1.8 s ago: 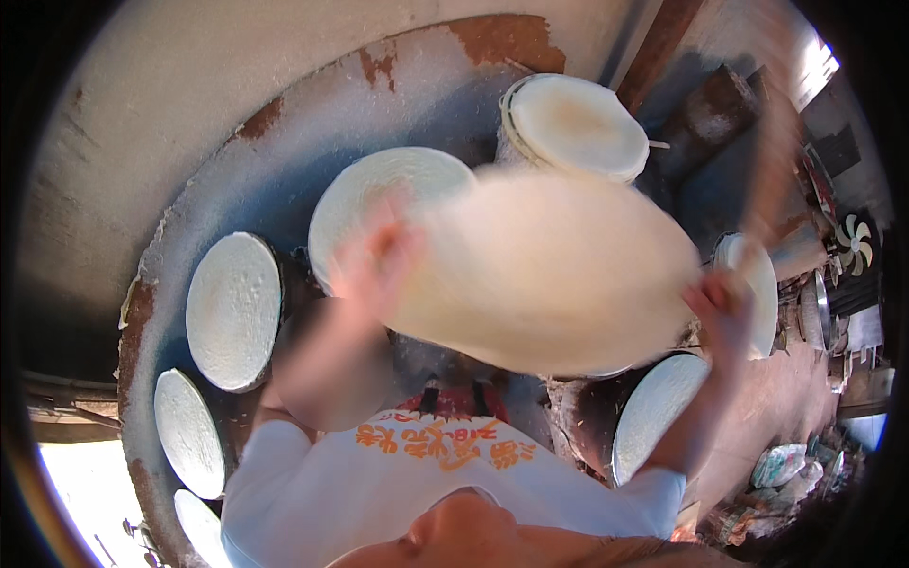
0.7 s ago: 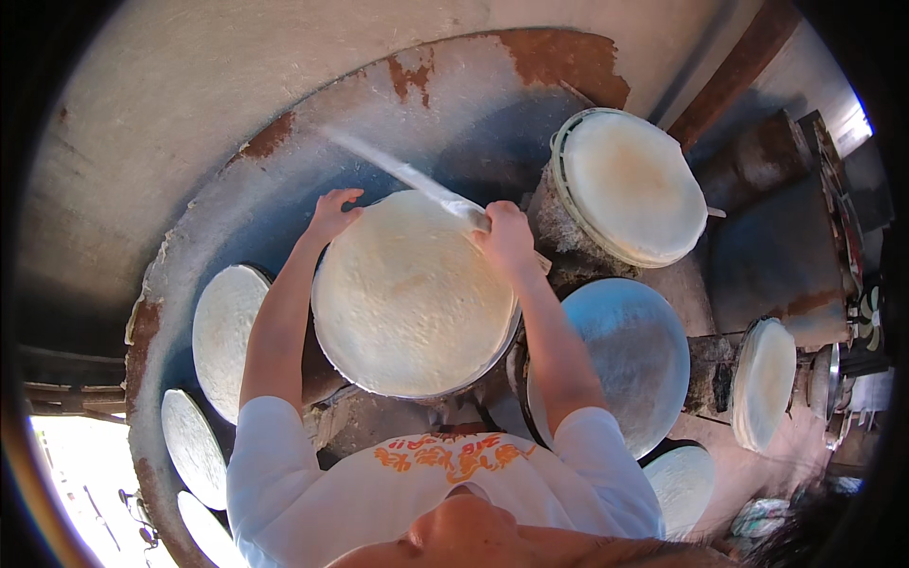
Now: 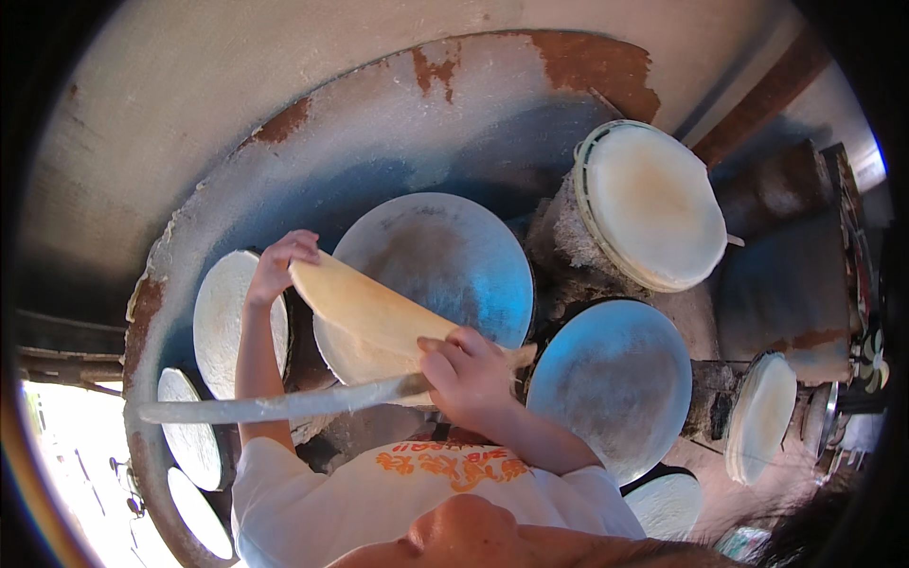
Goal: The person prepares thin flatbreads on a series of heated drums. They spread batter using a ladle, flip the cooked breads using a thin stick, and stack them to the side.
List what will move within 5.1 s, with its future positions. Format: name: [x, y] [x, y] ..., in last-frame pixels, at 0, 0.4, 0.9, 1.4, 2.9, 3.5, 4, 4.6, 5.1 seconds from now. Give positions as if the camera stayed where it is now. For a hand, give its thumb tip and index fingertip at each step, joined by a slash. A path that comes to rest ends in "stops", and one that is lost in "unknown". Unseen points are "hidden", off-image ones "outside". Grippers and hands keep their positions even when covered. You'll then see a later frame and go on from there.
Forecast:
long flat wooden stick: [320, 402] [475, 221] [692, 378] [726, 414] hidden [282, 508] [272, 567] [297, 567] outside
metal ladle: hidden hidden hidden hidden hidden hidden outside [300, 562] outside
thin round flatbread: [372, 324] [411, 371] [424, 456] [416, 540] [762, 423] stops
thin round flatbread: [372, 315] [410, 351] [427, 437] [409, 508] hidden hidden hidden hidden hidden
left hand: [313, 277]/[316, 262] [309, 378]/[310, 363] [365, 511]/[366, 508] [349, 547]/[331, 551] [556, 460]/[573, 443] outside outside [300, 563]/[299, 562] outside
right hand: [437, 374]/[432, 362] [517, 351]/[528, 338] [543, 438]/[572, 445] [564, 493]/[600, 488] [738, 466]/[742, 461] [354, 530]/[353, 530] [273, 563]/[275, 558] [306, 567]/[300, 562] outside

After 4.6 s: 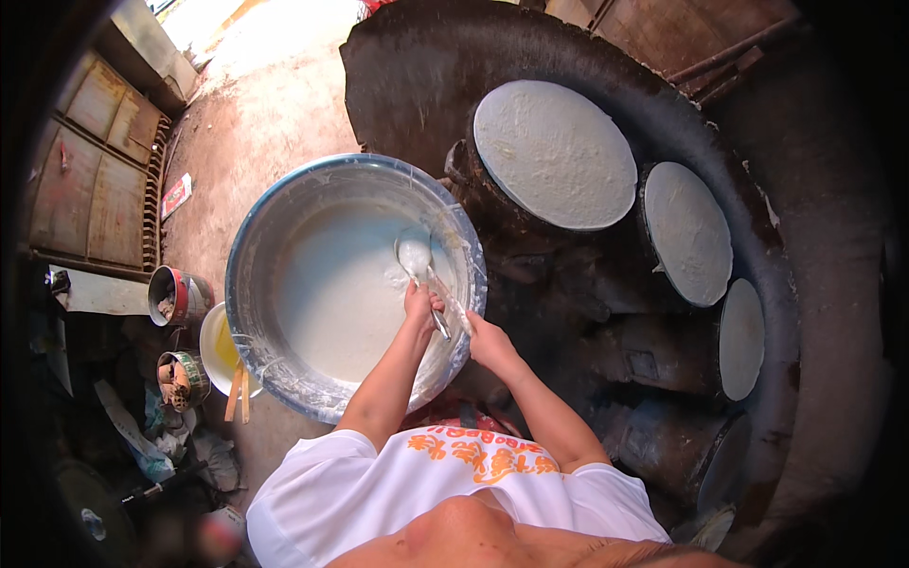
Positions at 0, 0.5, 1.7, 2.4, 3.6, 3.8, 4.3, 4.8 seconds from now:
long flat wooden stick: [452, 301] [467, 297] [698, 541] outside outside outside outside outside
metal ladle: [423, 281] [390, 235] [720, 520] outside [689, 540] [691, 534] [693, 528] [686, 533]
left hand: [425, 282]/[420, 276] [379, 245]/[375, 279] [720, 516]/[727, 512] outside [685, 543]/[687, 546] [688, 536]/[690, 538] [688, 532]/[695, 531] [680, 538]/[690, 533]
right hand: [475, 331]/[467, 310] [490, 338]/[480, 303] [657, 555]/[674, 542] [606, 564]/outside outside outside outside outside

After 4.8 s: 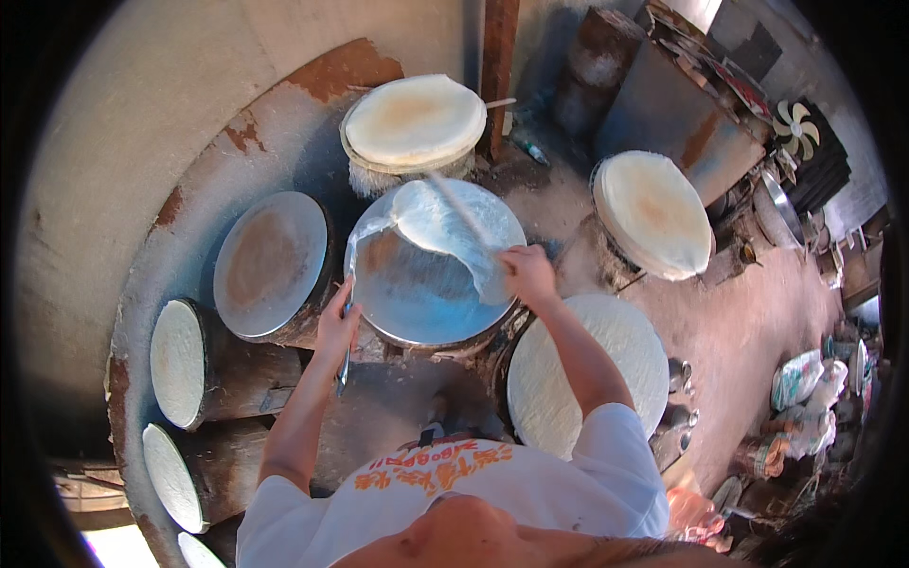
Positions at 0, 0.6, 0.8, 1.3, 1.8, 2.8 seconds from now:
long flat wooden stick: [472, 224] [420, 243] [426, 259] [427, 250] [505, 292] [419, 321]
metal ladle: [349, 298] [380, 322] [374, 343] [344, 328] [365, 343] [229, 322]
left hand: [358, 308]/[351, 279] [375, 370]/[370, 339] [370, 391]/[366, 359] [349, 373]/[340, 343] [373, 380]/[367, 351] [230, 343]/[238, 306]
right hand: [511, 272]/[500, 259] [480, 266]/[468, 255] [493, 281]/[480, 269] [489, 270]/[480, 263] [547, 316]/[534, 301] [392, 340]/[402, 333]

